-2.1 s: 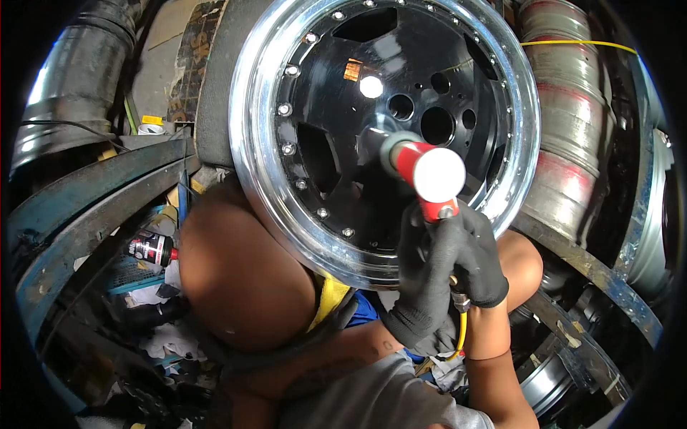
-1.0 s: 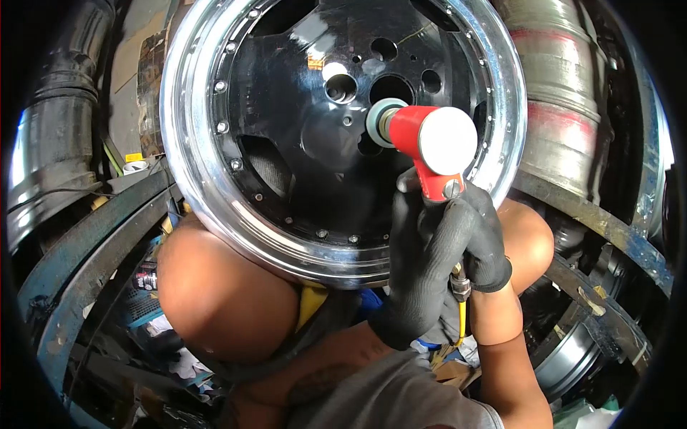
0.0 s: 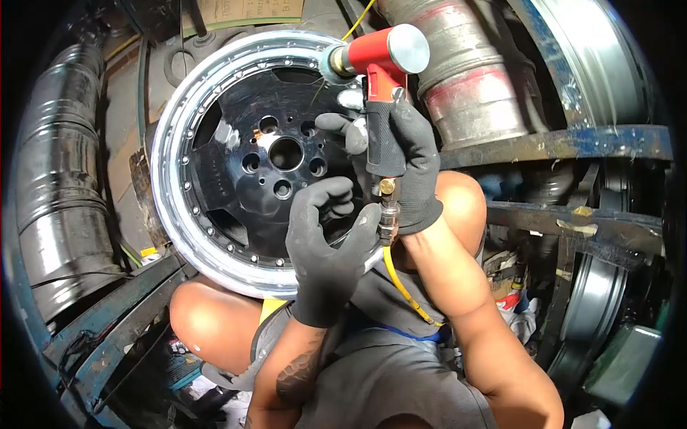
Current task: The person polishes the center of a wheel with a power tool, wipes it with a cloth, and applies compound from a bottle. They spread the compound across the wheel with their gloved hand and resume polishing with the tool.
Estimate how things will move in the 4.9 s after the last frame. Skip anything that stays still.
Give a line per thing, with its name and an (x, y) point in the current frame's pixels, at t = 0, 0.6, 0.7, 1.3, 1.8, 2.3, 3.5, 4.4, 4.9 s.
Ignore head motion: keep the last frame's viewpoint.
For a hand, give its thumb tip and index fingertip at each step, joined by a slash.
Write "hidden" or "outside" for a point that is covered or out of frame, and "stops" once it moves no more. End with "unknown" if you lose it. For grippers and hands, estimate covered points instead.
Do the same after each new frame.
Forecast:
red pneumatic polisher: (384, 84) (380, 117) (373, 122) (358, 120) (330, 149) (297, 316) (309, 273) (297, 277) (297, 279)
left hand: (371, 211)/(345, 186) (372, 226)/(362, 217) (364, 224)/(354, 216) (360, 224)/(345, 216) (211, 212)/(223, 197) (173, 228)/(237, 190) (212, 229)/(244, 209) (207, 236)/(243, 204) (216, 239)/(247, 204)
right hand: (398, 100)/(350, 95) (382, 140)/(341, 134) (372, 150)/(340, 147) (364, 141)/(326, 132) (364, 159)/(298, 173) (310, 330)/(266, 299) (331, 309)/(284, 268) (322, 313)/(277, 269) (333, 317)/(282, 274)

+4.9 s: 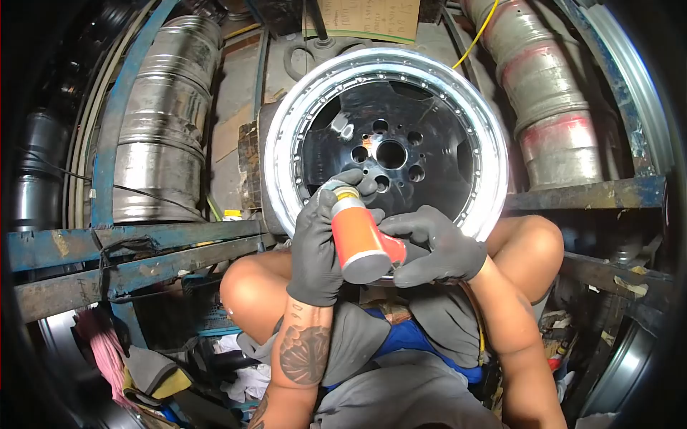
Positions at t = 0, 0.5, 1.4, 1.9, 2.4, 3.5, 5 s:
red pneumatic polisher: (378, 245) (404, 172) (364, 197) (368, 201) (368, 204) (362, 191) (365, 196)
left hand: (323, 189)/(354, 175) (386, 208)/(413, 210) (366, 215)/(384, 201) (368, 221)/(387, 208) (366, 216)/(386, 207) (365, 209)/(385, 197) (371, 215)/(387, 204)
right hand: (397, 283)/(365, 240) (423, 177)/(395, 188) (360, 200)/(364, 211) (363, 206)/(367, 216) (362, 205)/(365, 217) (360, 190)/(367, 209) (360, 200)/(368, 214)

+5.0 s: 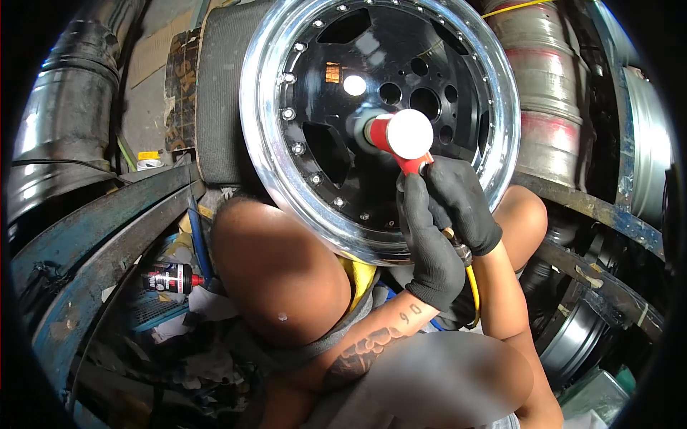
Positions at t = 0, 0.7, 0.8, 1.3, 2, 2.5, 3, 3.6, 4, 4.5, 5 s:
red pneumatic polisher: (412, 160) (432, 169) (431, 174) (433, 168) (405, 140) (413, 139) (409, 143) (420, 171) (434, 172) (435, 173) (421, 162)
left hand: (412, 184)/(430, 173) (419, 188)/(444, 183) (417, 190)/(443, 185) (424, 192)/(447, 183) (343, 138)/(383, 139) (369, 152)/(406, 160) (383, 160)/(419, 172) (417, 192)/(449, 192) (426, 192)/(456, 193) (433, 189)/(461, 205) (410, 186)/(440, 188)
right hand: (428, 171)/(417, 185) (443, 178)/(425, 190) (443, 177)/(425, 188) (442, 190)/(437, 191) (414, 186)/(415, 150) (420, 185)/(419, 146) (424, 164)/(410, 167) (440, 184)/(427, 211) (450, 186)/(431, 206) (450, 183)/(424, 201) (440, 177)/(420, 194)

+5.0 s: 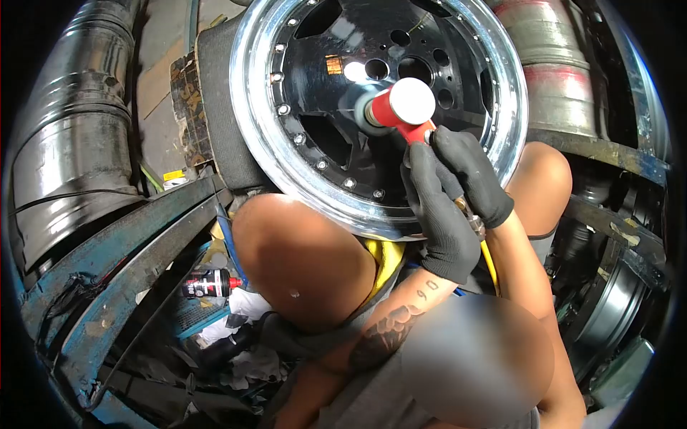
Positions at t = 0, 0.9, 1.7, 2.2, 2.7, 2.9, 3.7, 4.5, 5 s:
red pneumatic polisher: (414, 128) (410, 135) (393, 111) (422, 121) (430, 145) (419, 123) (396, 114) (413, 123) (403, 116)
left hand: (409, 153)/(442, 151) (406, 156)/(440, 151) (381, 148)/(427, 145) (410, 143)/(446, 128) (422, 163)/(457, 158) (411, 150)/(449, 146) (392, 140)/(427, 122) (401, 146)/(434, 136) (395, 139)/(431, 129)
right hand: (435, 138)/(421, 160) (423, 139)/(420, 162) (411, 124)/(405, 150) (435, 137)/(426, 154) (445, 158)/(440, 176) (433, 159)/(428, 139) (415, 131)/(406, 149) (427, 141)/(418, 156) (419, 128)/(410, 155)

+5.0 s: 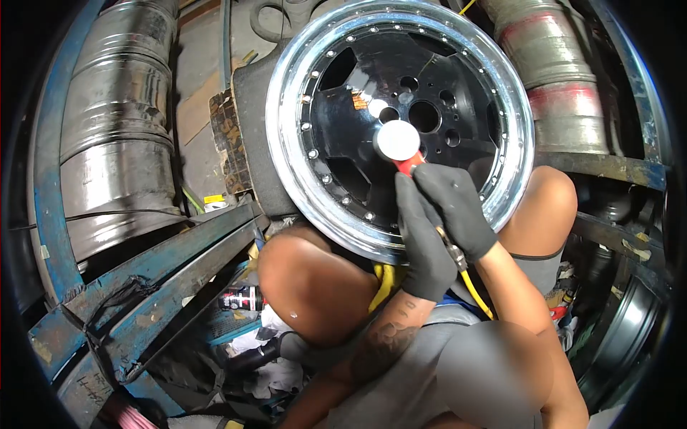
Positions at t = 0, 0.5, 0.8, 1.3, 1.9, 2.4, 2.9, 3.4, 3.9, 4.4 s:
red pneumatic polisher: (407, 162) (416, 164) (404, 150) (394, 156) (403, 155) (399, 166) (423, 185) (410, 160) (427, 185) (427, 191)
left hand: (400, 182)/(432, 170) (400, 184)/(432, 167) (389, 179)/(423, 162) (391, 180)/(426, 168) (396, 180)/(424, 161) (345, 210)/(372, 193) (328, 243)/(353, 229) (357, 216)/(385, 208) (401, 213)/(431, 214) (418, 202)/(449, 200)
right hand: (419, 173)/(414, 194) (423, 176)/(417, 196) (410, 165)/(405, 184) (406, 173)/(402, 184) (413, 171)/(407, 185) (410, 178)/(404, 192) (434, 194)/(430, 212) (421, 171)/(415, 189) (434, 204)/(439, 212) (438, 190)/(436, 215)

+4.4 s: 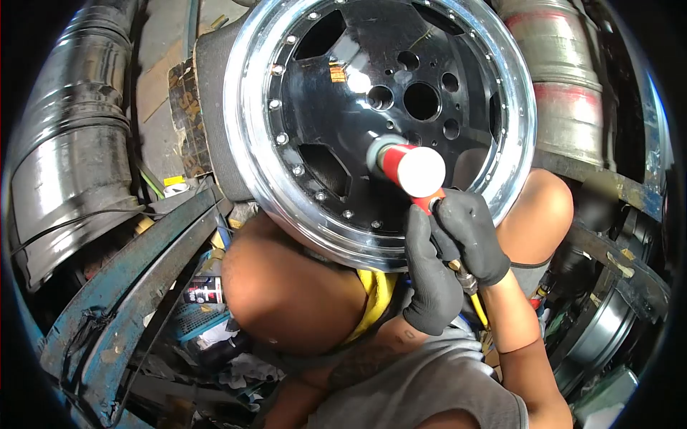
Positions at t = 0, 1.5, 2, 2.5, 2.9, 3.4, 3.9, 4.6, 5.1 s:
red pneumatic polisher: (424, 197) (395, 158) (435, 198) (420, 178) (404, 182) (440, 192) (392, 156) (411, 192) (414, 158)
left hand: (412, 209)/(449, 210) (390, 200)/(425, 191) (412, 213)/(443, 199) (403, 203)/(437, 181) (387, 203)/(426, 183) (421, 213)/(457, 199) (375, 183)/(413, 157) (397, 216)/(432, 196) (415, 191)/(457, 168)
right hand: (439, 199)/(433, 226) (407, 200)/(407, 193) (446, 213)/(433, 225) (433, 198)/(422, 215) (418, 197)/(409, 210) (449, 207)/(436, 223) (410, 175)/(399, 186) (431, 204)/(415, 221) (435, 181)/(417, 185)

